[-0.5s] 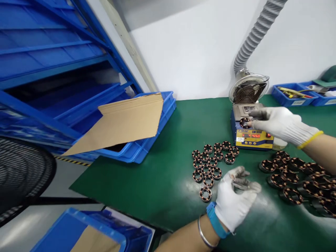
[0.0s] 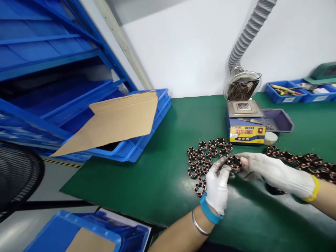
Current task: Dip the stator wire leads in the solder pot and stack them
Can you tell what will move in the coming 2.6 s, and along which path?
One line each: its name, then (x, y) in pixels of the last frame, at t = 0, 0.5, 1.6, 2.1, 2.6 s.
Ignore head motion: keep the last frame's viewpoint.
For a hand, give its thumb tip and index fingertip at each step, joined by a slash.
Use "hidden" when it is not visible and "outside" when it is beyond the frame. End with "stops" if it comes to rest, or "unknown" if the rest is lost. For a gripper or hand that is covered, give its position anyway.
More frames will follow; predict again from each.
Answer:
copper-wound ring stator: (234, 163) (249, 104) (243, 101) (267, 142) (306, 209)
left hand: (229, 166)/(227, 158) (247, 174)/(241, 168) (254, 179)/(247, 172) (249, 176)/(244, 171) (259, 186)/(251, 180)
right hand: (238, 162)/(238, 171) (249, 106)/(252, 101) (242, 102)/(246, 99) unknown

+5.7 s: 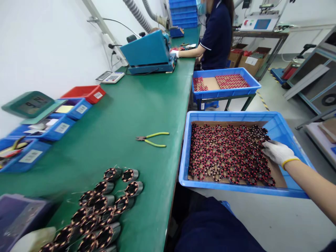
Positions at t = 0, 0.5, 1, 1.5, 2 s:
copper-wound ring stator: (130, 176) (130, 176) (130, 176) (131, 173) (126, 181)

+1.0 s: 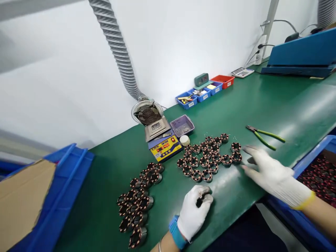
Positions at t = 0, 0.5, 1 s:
left hand: (208, 196)/(212, 194) (209, 203)/(211, 194) (212, 203)/(211, 192)
right hand: (248, 167)/(246, 151) (240, 155)/(238, 152) (228, 153)/(235, 156)

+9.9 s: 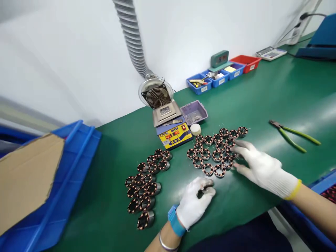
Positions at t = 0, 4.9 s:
copper-wound ring stator: (229, 161) outside
right hand: (240, 165)/(237, 153) outside

